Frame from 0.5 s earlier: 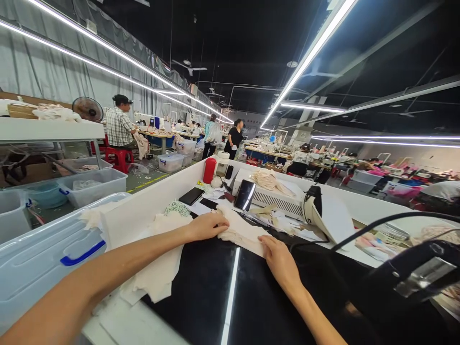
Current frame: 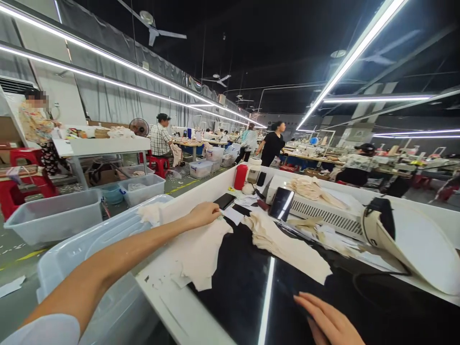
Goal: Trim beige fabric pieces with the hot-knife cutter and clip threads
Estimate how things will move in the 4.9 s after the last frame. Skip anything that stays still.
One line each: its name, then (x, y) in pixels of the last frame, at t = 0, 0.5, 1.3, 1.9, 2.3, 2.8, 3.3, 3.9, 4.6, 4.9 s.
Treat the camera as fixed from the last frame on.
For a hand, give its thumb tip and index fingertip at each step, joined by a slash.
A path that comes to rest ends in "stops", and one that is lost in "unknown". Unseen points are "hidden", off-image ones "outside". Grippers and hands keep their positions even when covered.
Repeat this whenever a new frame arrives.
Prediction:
beige fabric piece: (201, 247) (202, 254) (236, 263) outside outside outside outside outside outside outside
left hand: (223, 215)/(220, 214) (216, 231)/(213, 231) (235, 223)/(232, 228) (313, 331)/(279, 331) (296, 316)/(267, 321) (295, 313)/(264, 314) (286, 308)/(287, 311) outside outside outside
right hand: (307, 323)/(291, 299) outside/(320, 329) (305, 334)/(292, 304) outside/(275, 328) outside outside outside outside outside (419, 304)/(456, 311)

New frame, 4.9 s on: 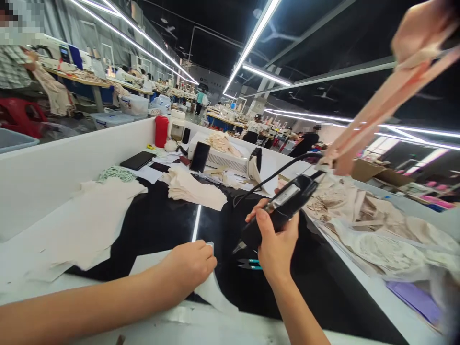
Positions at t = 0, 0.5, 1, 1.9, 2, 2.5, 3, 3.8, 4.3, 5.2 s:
black hot-knife cutter: (279, 209) (262, 199) (265, 202) (263, 203) (263, 203) (263, 203) (264, 201) (262, 203) (260, 202) (292, 215)
beige fabric piece: (203, 286) (175, 271) (172, 268) (162, 271) (162, 271) (162, 271) (161, 271) (161, 271) (160, 272) (187, 265)
left hand: (202, 266)/(201, 277) (204, 273)/(203, 282) (201, 270)/(202, 283) (203, 271)/(203, 278) (204, 271)/(203, 277) (210, 272)/(209, 268) (207, 272)/(209, 267) (205, 273)/(210, 267) (203, 270)/(209, 266) (195, 250)/(200, 248)
right hand: (256, 207)/(269, 203) (244, 197)/(253, 191) (250, 200)/(250, 194) (243, 204)/(247, 195) (243, 204)/(246, 195) (242, 204)/(246, 195) (245, 203)/(249, 194) (240, 204)/(246, 196) (238, 203)/(244, 196) (267, 215)/(270, 206)

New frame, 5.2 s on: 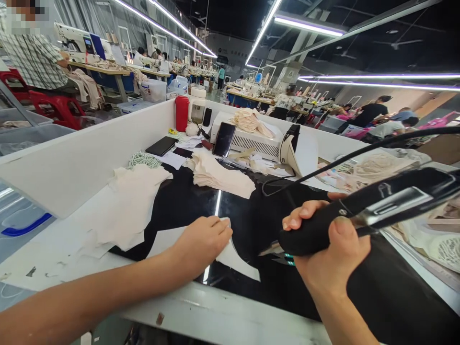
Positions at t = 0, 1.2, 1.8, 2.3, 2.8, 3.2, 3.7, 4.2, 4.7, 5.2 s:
black hot-knife cutter: (367, 211) (388, 239) (387, 238) (391, 246) (399, 249) (385, 255) (353, 233) (354, 233) (359, 236) (352, 242)
beige fabric piece: (216, 251) (199, 242) stops
left hand: (223, 237)/(228, 236) (249, 295)/(252, 275) (249, 297)/(253, 274) (247, 293)/(251, 271) (244, 280)/(243, 273) (243, 282)/(239, 271) stops
right hand: (330, 211)/(330, 198) (340, 241)/(340, 220) (339, 240)/(340, 218) (344, 247)/(342, 224) (345, 249)/(346, 227) (354, 255)/(353, 230) (321, 227)/(329, 210) (323, 229)/(332, 211) (325, 232)/(336, 215) (321, 238)/(328, 219)

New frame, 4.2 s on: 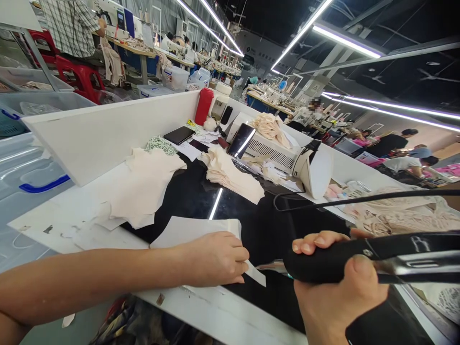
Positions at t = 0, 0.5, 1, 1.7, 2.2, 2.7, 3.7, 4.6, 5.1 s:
black hot-knife cutter: (377, 259) (382, 262) (375, 267) (384, 277) (372, 235) (365, 231) (350, 231) (345, 238) (347, 242)
beige fabric piece: (203, 234) (203, 233) (202, 233) (204, 233) (224, 255) (221, 263) (215, 263) (212, 262) (215, 264)
left hand: (242, 282)/(235, 269) (242, 281)/(237, 269) (241, 282)/(236, 270) (245, 274)/(243, 265) (232, 248)/(226, 253) (245, 260)/(252, 250) (241, 266)/(244, 252) (236, 269)/(247, 251) (237, 266)/(250, 246)
right hand: (345, 248)/(355, 233) (346, 251)/(357, 237) (343, 256)/(348, 239) (353, 264)/(362, 247) (347, 223)/(355, 220) (342, 224)/(338, 220) (324, 223)/(325, 222) (318, 232)/(316, 225) (319, 238)/(319, 229)

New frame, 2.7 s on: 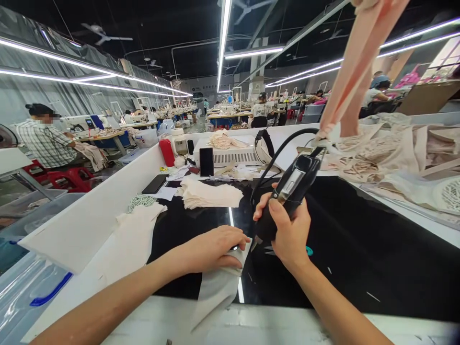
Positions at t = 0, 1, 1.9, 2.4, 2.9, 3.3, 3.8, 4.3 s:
black hot-knife cutter: (286, 195) (277, 200) (272, 208) (271, 211) (280, 205) (277, 210) (293, 225) (283, 233)
beige fabric piece: (219, 283) (217, 286) (215, 286) (217, 286) (220, 275) (214, 284) (217, 288) (217, 293)
left hand: (241, 268)/(242, 255) (241, 276)/(241, 261) (239, 281)/(244, 259) (237, 278)/(242, 252) (209, 279)/(225, 283) (213, 257)/(226, 253) (215, 261)/(226, 256) (216, 262)/(226, 258)
right hand: (267, 198)/(273, 195) (256, 205)/(263, 202) (251, 214)/(255, 208) (250, 218)/(256, 210) (254, 213)/(261, 200) (250, 221)/(258, 207) (263, 233)/(272, 215) (260, 233)/(274, 216)

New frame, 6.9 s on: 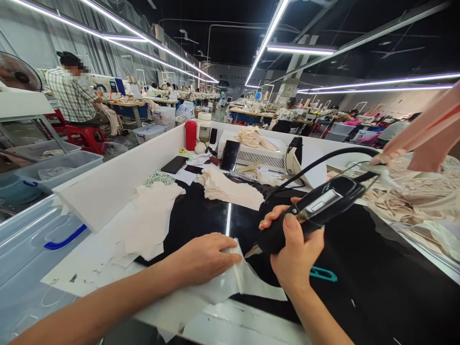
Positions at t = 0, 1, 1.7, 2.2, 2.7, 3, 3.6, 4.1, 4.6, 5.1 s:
black hot-knife cutter: (313, 211) (321, 217) (314, 217) (318, 221) (371, 248) (375, 250) (347, 237) (339, 231) (336, 227) (338, 206)
beige fabric piece: (224, 283) (234, 278) (234, 279) (234, 279) (223, 262) (223, 261) (222, 261) (221, 260) (234, 280) (223, 277)
left hand: (233, 262)/(239, 261) (245, 280)/(245, 277) (240, 281)/(247, 279) (239, 281)/(249, 278) (254, 290)/(259, 291) (251, 293)/(259, 294) (249, 291)/(259, 291) (253, 293)/(260, 289) (244, 274)/(249, 270) (231, 244)/(229, 248)
right hand: (283, 211)/(294, 203) (294, 218)/(303, 208) (286, 219)/(296, 211) (292, 224)/(303, 213) (332, 246)/(342, 233) (337, 250)/(346, 236) (314, 238)/(323, 225) (305, 232)/(315, 221) (307, 227)/(317, 216) (302, 261)/(304, 240)

